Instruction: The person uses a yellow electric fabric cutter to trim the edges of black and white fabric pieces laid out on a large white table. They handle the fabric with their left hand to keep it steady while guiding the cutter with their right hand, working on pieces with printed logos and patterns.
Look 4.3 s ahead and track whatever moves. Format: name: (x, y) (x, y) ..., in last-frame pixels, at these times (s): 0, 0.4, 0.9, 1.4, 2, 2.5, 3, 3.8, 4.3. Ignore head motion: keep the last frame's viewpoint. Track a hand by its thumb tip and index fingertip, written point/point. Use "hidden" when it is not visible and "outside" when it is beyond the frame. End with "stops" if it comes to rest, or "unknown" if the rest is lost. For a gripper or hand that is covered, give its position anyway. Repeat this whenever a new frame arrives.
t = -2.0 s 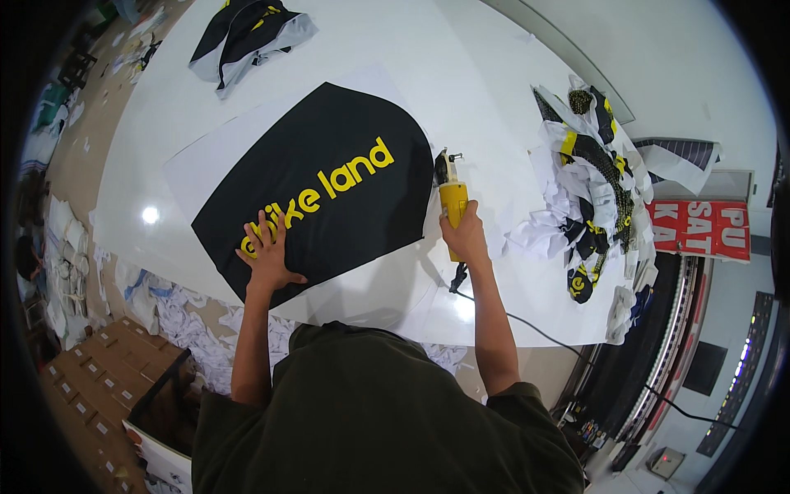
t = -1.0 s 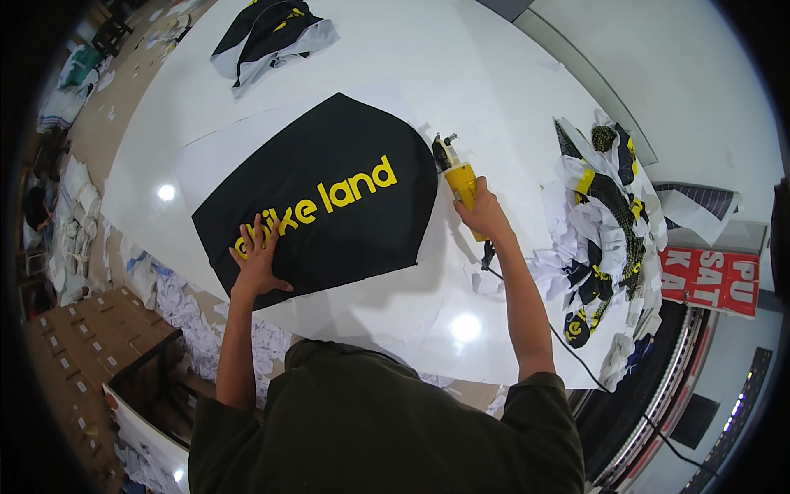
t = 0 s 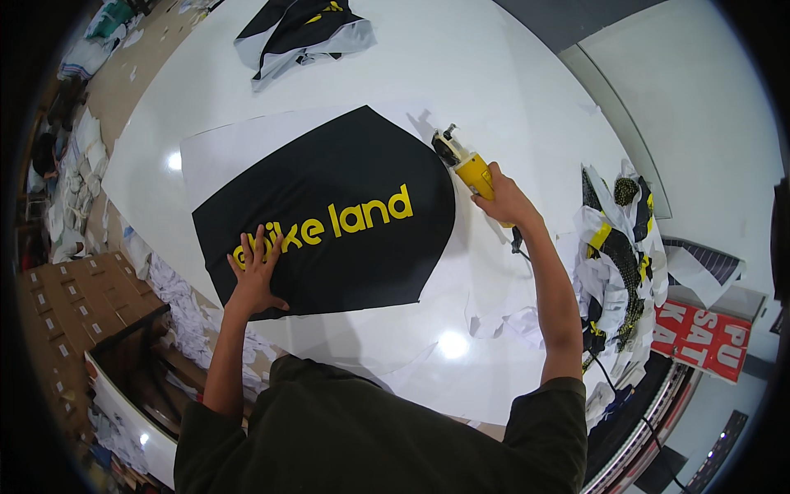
yellow electric fabric cutter: (472, 172) (458, 151) (430, 128) (406, 110) (540, 237) (540, 328) (487, 320) (393, 343) (399, 321)
black 'ebike land' sleeve panel: (331, 220) (333, 224) (335, 225) (339, 219) (345, 211) (413, 228) (362, 153) (307, 181) (310, 182)
white fabric offcut strip: (235, 148) (235, 148) (235, 148) (235, 148) (240, 135) (326, 112) (437, 100) (409, 143) (409, 143)
right hand: (476, 198)/(490, 176) (467, 178)/(476, 154) (443, 155)/(451, 129) (416, 136)/(427, 111) (531, 245)/(541, 238) (532, 329)/(533, 329) (474, 333)/(482, 323) (383, 362)/(407, 353) (387, 339)/(412, 332)

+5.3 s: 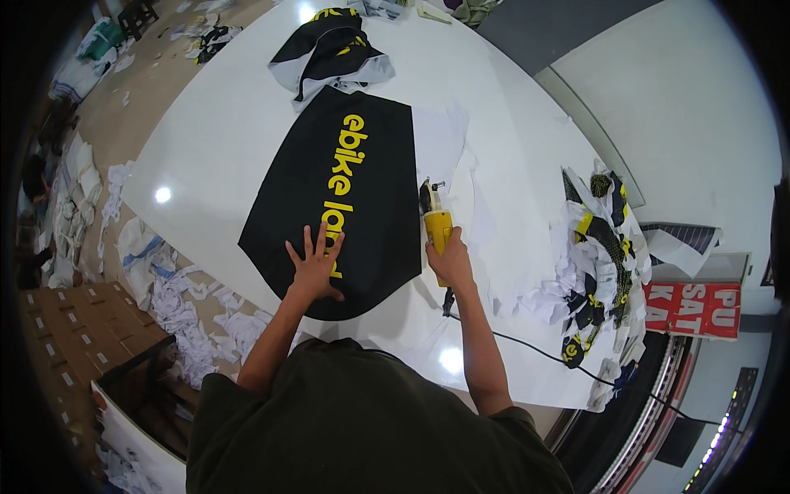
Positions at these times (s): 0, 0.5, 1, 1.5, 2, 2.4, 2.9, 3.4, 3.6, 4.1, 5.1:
yellow electric fabric cutter: (437, 227) (435, 179) (433, 139) (440, 133) (463, 347) (475, 380) (497, 383) (511, 371) (511, 370) (516, 363) (529, 363)
black 'ebike land' sleeve panel: (338, 201) (339, 200) (341, 202) (343, 200) (329, 168) (341, 57) stops
Sur-Ron printed jersey fabric sheet: (605, 249) (605, 249) (605, 249) (605, 249) (605, 249) (605, 249) (605, 249) (605, 249) (608, 266) (655, 236) (652, 103)
white fabric offcut strip: (439, 142) (439, 142) (439, 142) (439, 142) (439, 142) (452, 158) (432, 354) (433, 364) stops
left hand: (338, 303)/(340, 235) (341, 305)/(342, 237) (341, 306)/(343, 239) (341, 299)/(344, 245) (329, 116)/(325, 117) (445, 136)/(449, 104) (412, 366)/(409, 351) (580, 267)/(582, 258) (603, 253)/(605, 244) (709, 172)/(700, 170) unknown
right hand: (430, 243)/(450, 237) (428, 193)/(448, 188) (424, 149)/(445, 144) (429, 143)/(450, 144) (454, 353)/(462, 354) (472, 384)/(476, 384) (500, 381)/(498, 385) (517, 373)/(510, 381) (517, 372)/(510, 380) (521, 365)/(514, 373) (617, 243)/(647, 269)

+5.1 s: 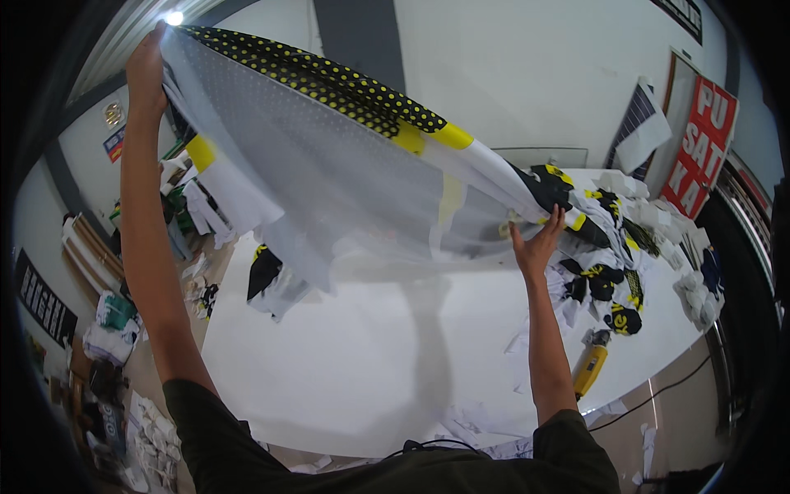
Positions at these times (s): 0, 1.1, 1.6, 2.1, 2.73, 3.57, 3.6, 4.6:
Sur-Ron printed jersey fabric sheet: (358, 161) (387, 374) (435, 382) (436, 384) (429, 379) (428, 379) (430, 379) (367, 384)
heap of black, yellow and white fabric: (592, 253) (592, 253) (592, 253) (583, 239) (587, 221) (588, 227) (588, 226) (533, 235)
left hand: (159, 28)/(167, 28) (267, 314)/(266, 324) (398, 342)/(395, 344) (391, 352)/(388, 355) (386, 351)/(382, 354) (397, 342)/(395, 345) (398, 342)/(395, 344) (242, 379)/(238, 371)
right hand: (517, 224)/(559, 207) (486, 345)/(492, 338) (545, 293)/(554, 270) (584, 285)/(588, 280) (517, 249)/(516, 238) (551, 258)/(558, 256) (547, 260)/(554, 255) (444, 355)/(445, 332)

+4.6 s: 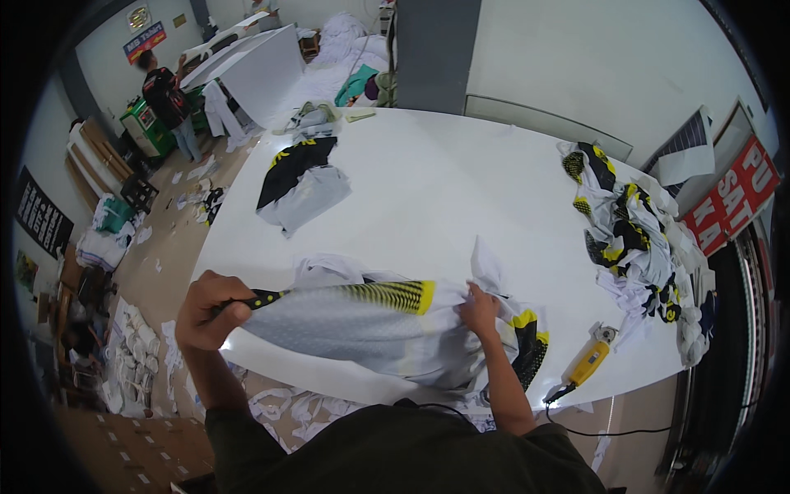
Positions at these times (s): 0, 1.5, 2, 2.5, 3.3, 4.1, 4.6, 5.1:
Sur-Ron printed jersey fabric sheet: (389, 327) (408, 176) (396, 214) (396, 220) (399, 228) (404, 231) (407, 234) (410, 248)
printed fabric section with black sleeve panel: hidden hidden (533, 179) (521, 192) (524, 208) stops
left hand: (260, 318)/(254, 306) (204, 187)/(197, 159) (290, 268)/(290, 259) (319, 284)/(308, 266) (344, 300)/(315, 283) (346, 294)/(315, 273) (345, 309)/(311, 287) (338, 331)/(304, 306)
right hand: (463, 308)/(470, 284) (695, 226)/(703, 209) (624, 272)/(623, 260) (561, 287)/(568, 270) (532, 312)/(544, 294) unknown

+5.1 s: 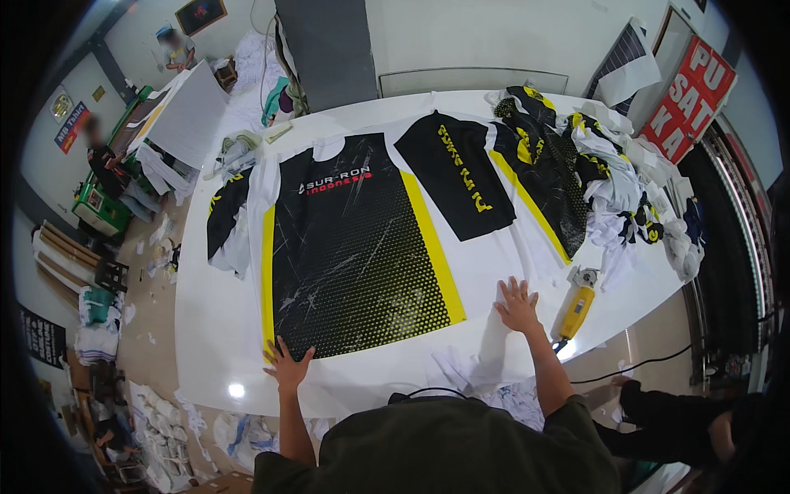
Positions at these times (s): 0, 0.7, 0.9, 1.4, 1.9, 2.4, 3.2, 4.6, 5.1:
yellow electric fabric cutter: (578, 308) (578, 308) (578, 308) (579, 305) (544, 338) (524, 341) (487, 344) (457, 267) (446, 230)
Sur-Ron printed jersey fabric sheet: (352, 253) (349, 264) (348, 264) (346, 265) (352, 261) (356, 270) stops
white fabric offcut strip: (454, 368) (459, 371) (488, 389) hidden hidden hidden hidden hidden hidden
left hand: (314, 353)/(277, 340) (332, 354)/(307, 336) (357, 350)/(339, 328) (371, 338)/(345, 311) (374, 348)/(338, 321) (435, 332)/(466, 335) (626, 457)/(643, 492) (604, 404)/(624, 437) (548, 345)/(570, 374)
right hand: (497, 306)/(503, 283) (457, 392)/(454, 375) (486, 401)/(485, 397) (571, 307)/(578, 317) (537, 352)/(548, 349) (493, 380)/(508, 364) (490, 366)/(505, 351) (460, 283)/(475, 272) (447, 247)/(463, 233)

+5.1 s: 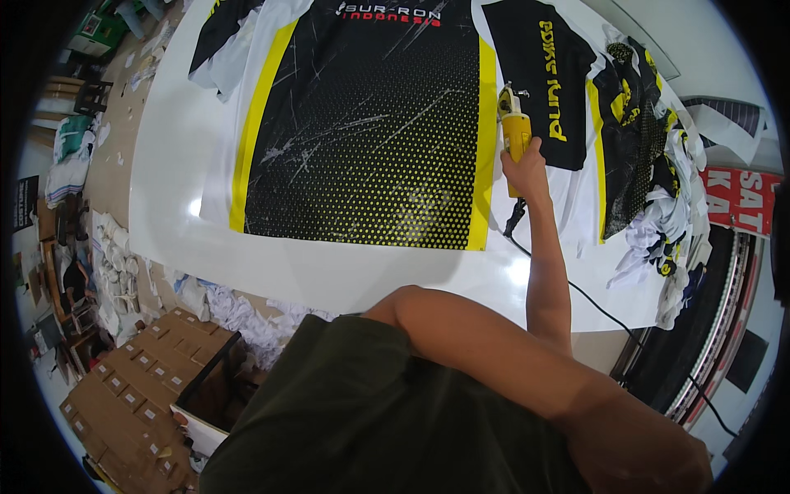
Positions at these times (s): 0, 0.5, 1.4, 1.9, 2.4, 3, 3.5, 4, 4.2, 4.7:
yellow electric fabric cutter: (516, 135) (515, 95) (508, 44) (500, 20) outside (560, 167) (479, 253) (468, 218) (467, 215) (460, 200)
Sur-Ron printed jersey fabric sheet: (368, 123) (368, 123) (369, 113) (372, 115) (369, 115) (331, 138) (332, 142) (336, 143) (338, 141) (344, 142)
printed fabric section with black sleeve panel: (547, 84) (547, 84) (547, 84) (547, 84) (547, 84) (561, 181) (564, 195) stops
left hand: outside (375, 190)/(356, 170) (340, 233)/(294, 181) (340, 235)/(292, 184) (329, 241)/(282, 192) (402, 212)/(369, 158) (348, 276)/(332, 204) (349, 273)/(336, 202) stops
right hand: (503, 151)/(526, 146) (505, 111)/(527, 105) (502, 60)/(524, 53) (493, 32)/(518, 25) outside (551, 178)/(567, 172) (476, 277)/(498, 257) (462, 242)/(486, 227) (460, 240)/(484, 225) (447, 220)/(474, 212)

